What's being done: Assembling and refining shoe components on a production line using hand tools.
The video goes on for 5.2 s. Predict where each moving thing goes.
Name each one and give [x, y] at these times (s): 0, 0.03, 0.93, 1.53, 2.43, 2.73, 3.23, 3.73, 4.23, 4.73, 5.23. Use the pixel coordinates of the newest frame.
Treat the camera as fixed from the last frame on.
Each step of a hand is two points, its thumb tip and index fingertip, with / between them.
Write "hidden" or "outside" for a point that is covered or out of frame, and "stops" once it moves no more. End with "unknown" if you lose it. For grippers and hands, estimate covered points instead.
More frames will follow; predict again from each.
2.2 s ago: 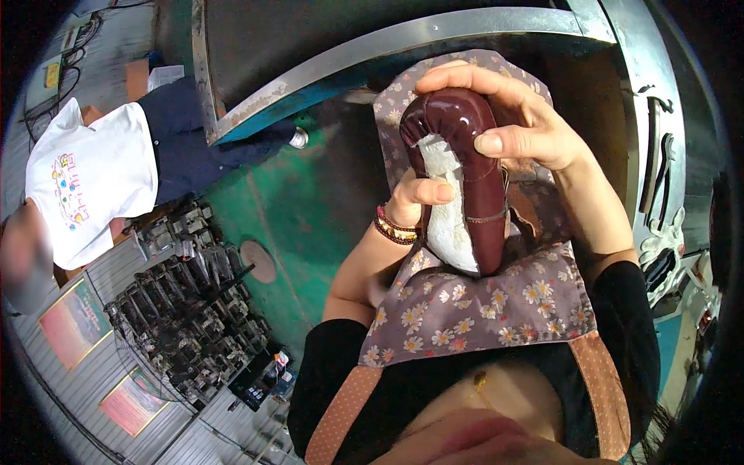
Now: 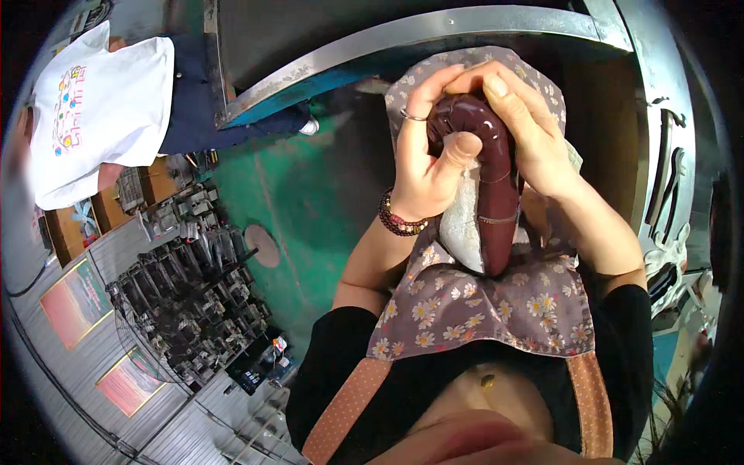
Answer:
burgundy patent loafer on a last: [477, 184] [476, 183] [475, 175] [484, 148] [489, 157] [491, 154] stops
cobbler's hammer with wooden handle: [665, 134] [665, 134] [665, 134] [665, 134] [585, 83] [543, 64] [523, 85] [567, 61] [529, 77] [519, 112] [589, 88]
left hand: [483, 155]/[449, 67] [480, 150]/[447, 67] [460, 135]/[449, 77] [455, 68]/[464, 53] [478, 85]/[481, 68] [478, 81]/[482, 66] [487, 80]/[489, 67] stops
right hand: [487, 92]/[457, 96] [489, 87]/[456, 95] [460, 175]/[476, 81] [620, 105]/[641, 97] [606, 144]/[615, 94] [581, 126]/[569, 76] [572, 138]/[552, 92] [587, 131]/[572, 81] [575, 132]/[558, 88] [576, 156]/[554, 122] [600, 156]/[590, 114]

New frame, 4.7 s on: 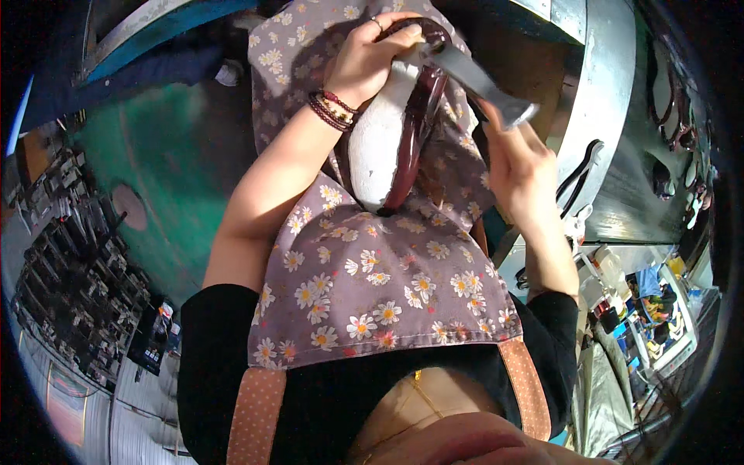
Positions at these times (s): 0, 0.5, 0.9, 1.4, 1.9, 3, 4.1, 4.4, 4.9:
burgundy patent loafer on a last: [395, 119] [398, 114] [401, 117] [398, 115] [395, 114] [453, 41] [396, 34] [402, 29] outside
cobbler's hammer with wooden handle: [471, 84] [567, 91] [517, 54] [544, 27] [491, 50] [591, 151] stops
left hand: [411, 31]/[421, 21] [409, 29]/[420, 21] [404, 35]/[416, 22] [405, 35]/[416, 24] [404, 31]/[416, 20] [404, 121]/outside [288, 50]/outside [284, 54]/[444, 2] [256, 19]/outside
right hand: [502, 135]/[492, 98] [531, 142]/[536, 102] [525, 115]/[533, 70] [530, 94]/[530, 43] [506, 109]/[503, 67] [419, 138]/[488, 27] outside outside outside

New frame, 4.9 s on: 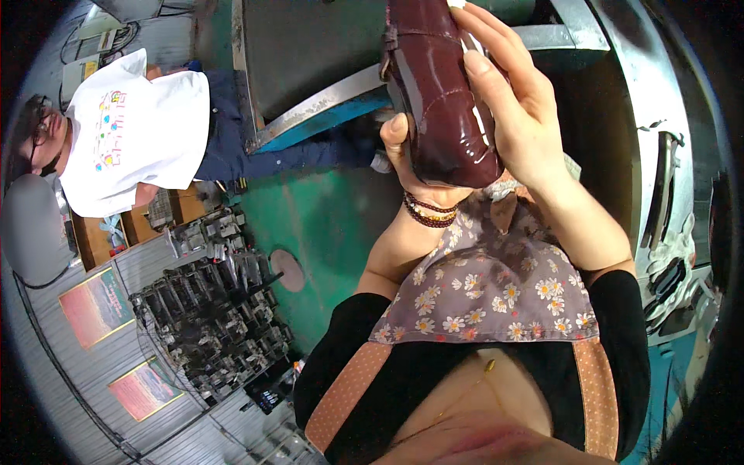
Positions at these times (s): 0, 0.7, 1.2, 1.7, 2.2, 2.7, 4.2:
burgundy patent loafer on a last: [442, 93] [427, 100] [425, 110] [438, 107] [440, 97] [360, 37] [184, 13]
left hand: [374, 128]/[437, 71] [329, 141]/[430, 24] [353, 143]/[446, 46] [405, 136]/[435, 79] [431, 126]/[432, 87] [434, 116]/[350, 63] outside/[193, 1]
right hand: [482, 64]/[472, 20] [466, 169]/[472, 16] [412, 222]/[461, 17] [546, 86]/[470, 12] [477, 19]/[443, 4] [459, 30]/[449, 5] [511, 39]/[504, 26]

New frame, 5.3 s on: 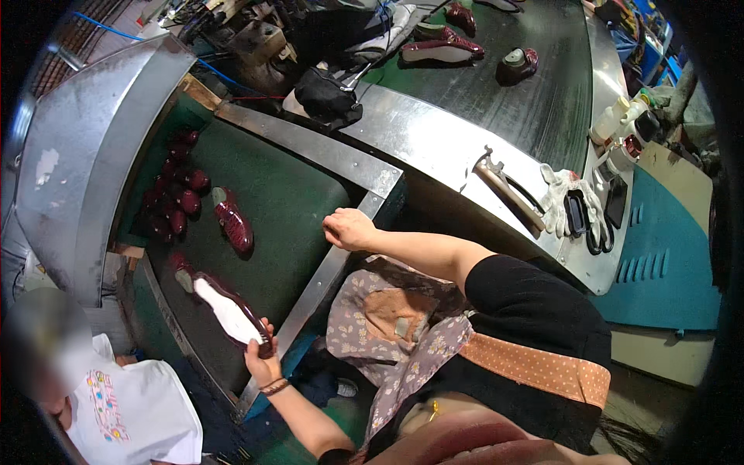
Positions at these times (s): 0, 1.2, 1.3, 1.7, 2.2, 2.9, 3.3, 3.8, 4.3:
burgundy patent loafer on a last: [232, 312] [358, 301] [364, 297] [363, 294] [361, 291] [364, 285] [365, 289] [360, 291] [379, 295]
cobbler's hammer with wooden handle: [491, 174] [475, 166] [465, 149] [390, 256] [367, 291] [365, 299] [382, 316] [400, 289] [370, 234]
left hand: [251, 340]/[251, 321] [366, 314]/[341, 310] [373, 316]/[349, 309] [382, 319]/[349, 305] [383, 316]/[347, 301] [388, 315]/[354, 296] [387, 316]/[351, 298] [381, 317]/[351, 297] [397, 314]/[363, 306]
right hand: [327, 234]/[332, 229] [493, 171]/[491, 154] [481, 168]/[481, 155] [421, 271]/[402, 256] [396, 293]/[373, 292] [396, 296]/[371, 302] [409, 303]/[385, 310] [424, 288]/[414, 291] [390, 263]/[391, 249]

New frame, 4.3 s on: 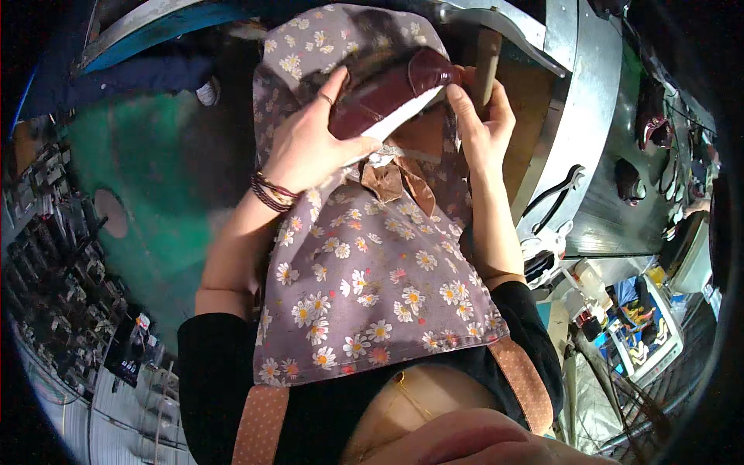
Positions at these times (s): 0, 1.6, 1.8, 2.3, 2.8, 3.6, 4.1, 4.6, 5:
burgundy patent loafer on a last: [389, 99] [388, 100] [390, 97] [392, 94] [392, 98] [392, 97] [370, 95] [377, 54] [371, 59]
cobbler's hammer with wooden handle: [491, 41] [476, 52] [544, 53] [562, 136] [473, 103] [557, 139] [458, 96] [524, 90] [578, 24]
left hand: [372, 143]/[336, 70] [372, 145]/[339, 73] [374, 141]/[341, 72] [376, 139]/[345, 70] [378, 136]/[349, 69] [373, 135]/[345, 67] [361, 122]/[342, 60] [340, 97]/[335, 41] [334, 103]/[320, 57]
right hand: [452, 89]/[466, 74] [459, 94]/[473, 73] [517, 118]/[545, 87] [513, 183]/[537, 163] [487, 159]/[486, 125] [502, 175]/[520, 149] [474, 152]/[466, 119] [504, 149]/[529, 114] [546, 96]/[579, 55]

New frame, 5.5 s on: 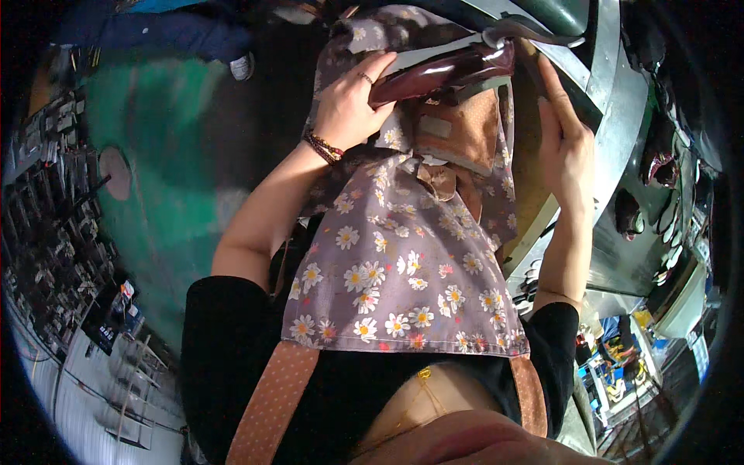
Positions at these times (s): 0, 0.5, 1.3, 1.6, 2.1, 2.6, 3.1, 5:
burgundy patent loafer on a last: [442, 70] [425, 79] [435, 71] [428, 67] [422, 59] [398, 41] hidden hidden
cobbler's hammer with wooden handle: [523, 40] [487, 62] [473, 65] [476, 65] [547, 69] [550, 102] [468, 104] [460, 107]
left hand: [390, 97]/[391, 55] [398, 97]/[394, 53] [393, 92]/[391, 52] [385, 88]/[385, 45] [375, 83]/[373, 47] [344, 82]/[357, 46] outside unknown
right hand: [544, 106]/[542, 65] [502, 137]/[498, 91] [489, 125]/[483, 93] [488, 121]/[490, 87] [532, 130]/[548, 99] [525, 145]/[548, 121] [466, 152]/[480, 119] [464, 154]/[473, 127]

